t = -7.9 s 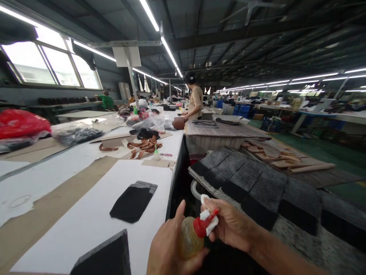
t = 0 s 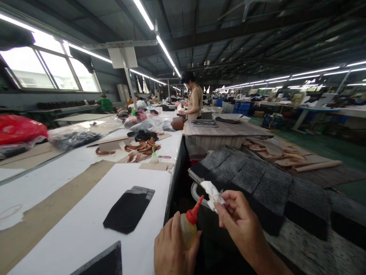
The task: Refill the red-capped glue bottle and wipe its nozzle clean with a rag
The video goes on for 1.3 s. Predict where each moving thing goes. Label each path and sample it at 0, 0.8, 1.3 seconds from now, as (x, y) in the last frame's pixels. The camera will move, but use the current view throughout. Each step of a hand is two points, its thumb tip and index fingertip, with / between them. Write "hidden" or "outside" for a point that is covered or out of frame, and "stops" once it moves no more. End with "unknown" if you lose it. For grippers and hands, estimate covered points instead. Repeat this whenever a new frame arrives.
white rag: (213, 195) (190, 216) (190, 222)
left hand: (190, 228)/(178, 214) (188, 235)/(177, 220) (195, 239)/(178, 219)
right hand: (215, 203)/(218, 199) (197, 220)/(189, 217) (196, 234)/(192, 231)

